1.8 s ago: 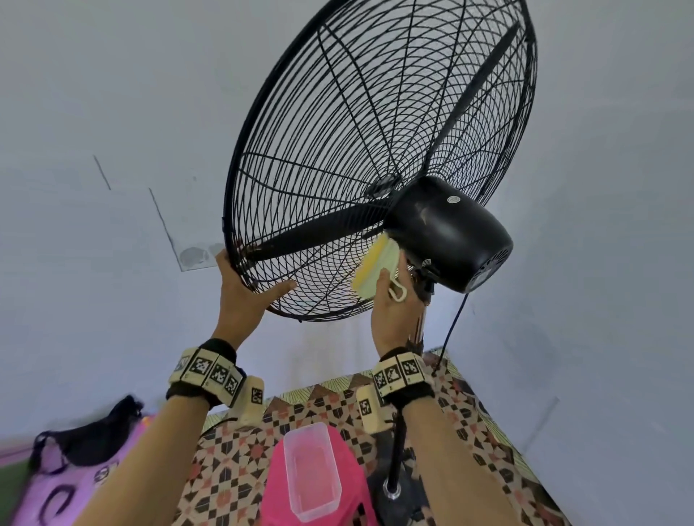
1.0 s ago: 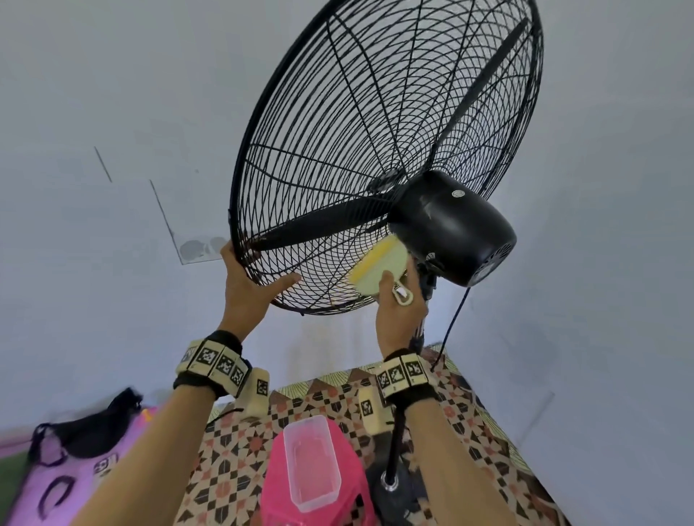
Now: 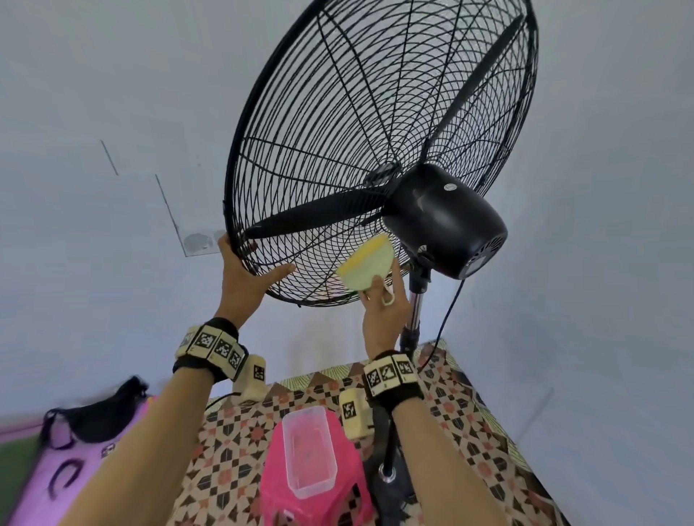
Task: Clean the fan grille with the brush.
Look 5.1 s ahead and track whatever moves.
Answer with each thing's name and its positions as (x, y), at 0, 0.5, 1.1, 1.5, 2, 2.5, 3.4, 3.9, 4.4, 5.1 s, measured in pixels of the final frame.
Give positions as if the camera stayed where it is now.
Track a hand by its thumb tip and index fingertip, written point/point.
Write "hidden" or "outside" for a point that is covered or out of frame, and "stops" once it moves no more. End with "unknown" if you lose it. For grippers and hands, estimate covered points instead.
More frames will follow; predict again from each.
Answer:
pale green hand brush with yellow bristles: (367, 264) (350, 278) (319, 313) (310, 317) (303, 328) (301, 322) (288, 333) (282, 327) (288, 325) (288, 320)
left hand: (291, 264)/(242, 230) (289, 265)/(241, 232) (295, 262)/(245, 232) (295, 264)/(245, 232) (289, 265)/(254, 234) (287, 277)/(264, 251) (276, 278)/(262, 251) (276, 278)/(261, 253) (275, 276)/(261, 251) (287, 276)/(265, 251)
right hand: (377, 280)/(395, 266) (359, 295)/(375, 279) (334, 322)/(347, 301) (324, 328)/(338, 306) (318, 339)/(333, 316) (312, 339)/(331, 320) (286, 342)/(287, 342) (280, 335)/(281, 332) (285, 334)/(286, 333) (286, 339)/(290, 328)

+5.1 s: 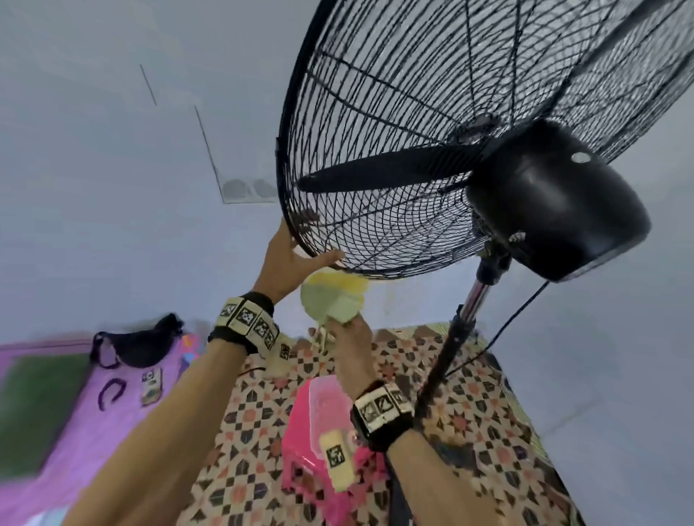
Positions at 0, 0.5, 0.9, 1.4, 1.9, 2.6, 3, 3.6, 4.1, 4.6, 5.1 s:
pale green hand brush with yellow bristles: (333, 297) (347, 296) (355, 295) (345, 297) (363, 297) (393, 288) (406, 283) (391, 256) (386, 254) (409, 255) (431, 254)
left hand: (339, 250)/(315, 215) (340, 255)/(312, 215) (341, 256)/(312, 218) (341, 257)/(312, 218) (342, 259)/(312, 220) (346, 261)/(314, 226) (352, 266)/(317, 232) (355, 246)/(313, 224) (354, 242)/(296, 224) stops
right hand: (329, 318)/(333, 306) (340, 318)/(341, 307) (349, 314)/(350, 304) (343, 320)/(344, 312) (371, 317)/(368, 310) (386, 304)/(389, 293) (401, 301)/(405, 291) (392, 279)/(400, 256) (397, 279)/(401, 261) (420, 280)/(428, 259) (437, 272)/(445, 253)

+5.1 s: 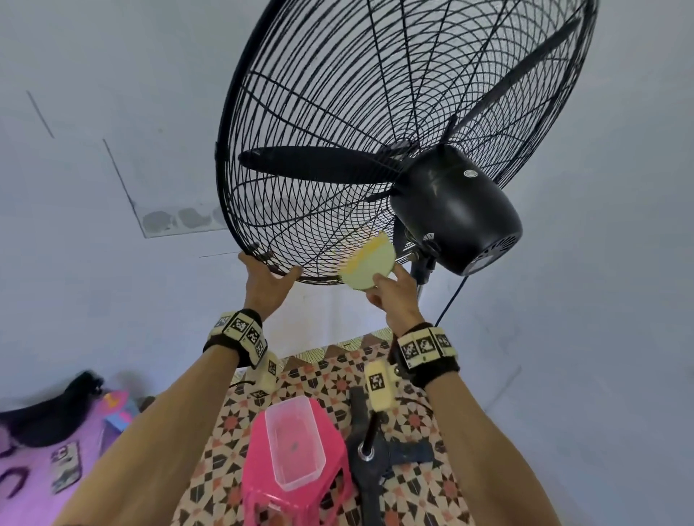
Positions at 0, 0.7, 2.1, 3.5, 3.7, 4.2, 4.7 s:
pale green hand brush with yellow bristles: (369, 262) (361, 251) (374, 244) (390, 248) (376, 230) (373, 237) (383, 258)
left hand: (302, 262)/(239, 251) (311, 270)/(253, 259) (315, 271)/(265, 271) (317, 276)/(259, 275) stops
right hand: (376, 278)/(380, 260) (369, 263)/(377, 249) (386, 260)/(392, 242) (390, 265)/(402, 247) (376, 253)/(389, 233) (374, 264)/(388, 246) (389, 268)/(400, 252)

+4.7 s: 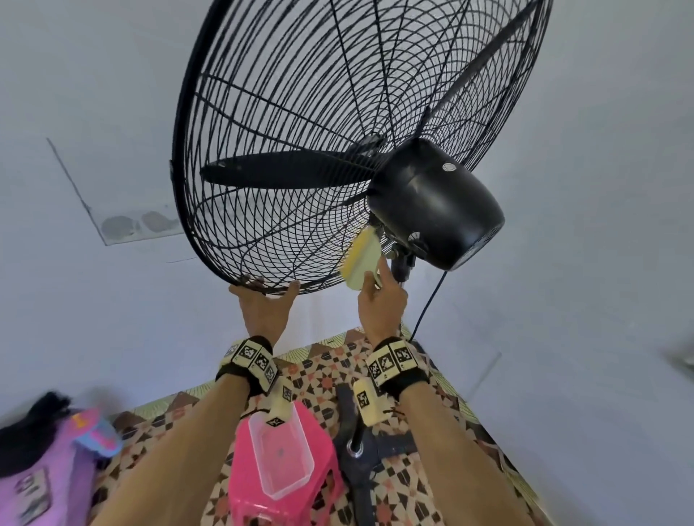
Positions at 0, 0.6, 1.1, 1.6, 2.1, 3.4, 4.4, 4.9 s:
pale green hand brush with yellow bristles: (362, 258) (365, 249) (357, 260) (345, 285) (345, 286) (325, 313) (319, 311) (313, 316)
left hand: (294, 279)/(229, 284) (294, 280)/(227, 286) (296, 279)/(226, 288) (294, 282)/(224, 293) (312, 277)/(243, 301) (308, 283)/(254, 291) stops
right hand: (369, 268)/(380, 251) (372, 265)/(382, 249) (360, 279)/(371, 262) (354, 294)/(363, 276) (355, 301)/(361, 281) (334, 326)/(336, 310) (316, 324)/(318, 325) (310, 327)/(307, 336)

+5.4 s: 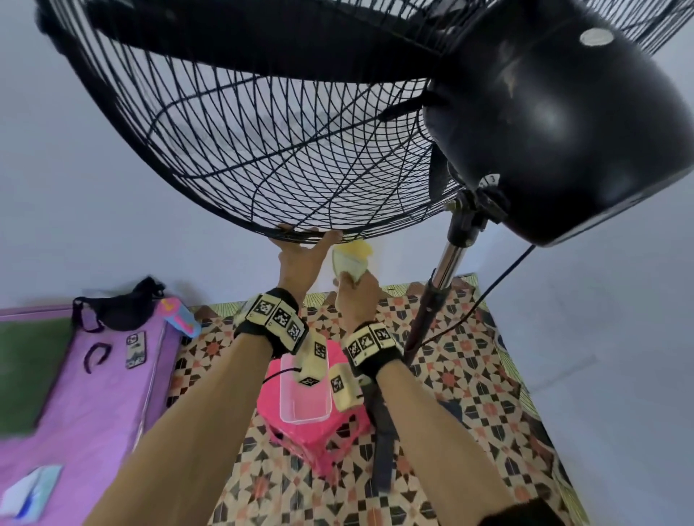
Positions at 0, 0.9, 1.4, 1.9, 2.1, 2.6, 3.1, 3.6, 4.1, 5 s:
pale green hand brush with yellow bristles: (351, 260) (411, 243) (407, 242) (375, 257) (399, 254) (423, 235) (412, 234) (414, 225) (385, 236) (387, 220)
left hand: (337, 232)/(283, 228) (338, 236)/(284, 231) (338, 235)/(289, 233) (337, 235)/(289, 232) (341, 233)/(283, 232) (338, 235)/(282, 232) (337, 235)/(281, 233) (346, 228)/(288, 237) (354, 229)/(338, 229) (353, 229)/(336, 220)
right hand: (342, 273)/(339, 279) (393, 253)/(402, 247) (386, 251)/(397, 245) (365, 272)/(367, 269) (384, 270)/(395, 263) (402, 256)/(411, 244) (395, 258)/(397, 246) (402, 250)/(400, 242) (380, 258)/(380, 251) (384, 245)/(386, 231)

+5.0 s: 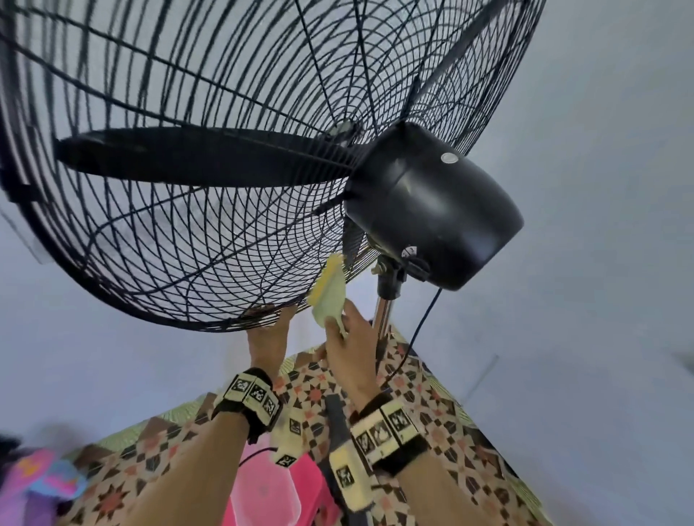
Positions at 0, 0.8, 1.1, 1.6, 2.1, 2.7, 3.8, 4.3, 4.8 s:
pale green hand brush with yellow bristles: (329, 292) (344, 271) (358, 257) (354, 256) (351, 251) (346, 269) (359, 250) (358, 268) (348, 291)
right hand: (332, 315)/(330, 301) (339, 299)/(335, 286) (353, 289)/(345, 279) (346, 289)/(344, 269) (340, 281)/(341, 269) (348, 306)/(352, 278) (349, 288)/(352, 271) (344, 306)/(351, 287) (345, 316)/(347, 304)

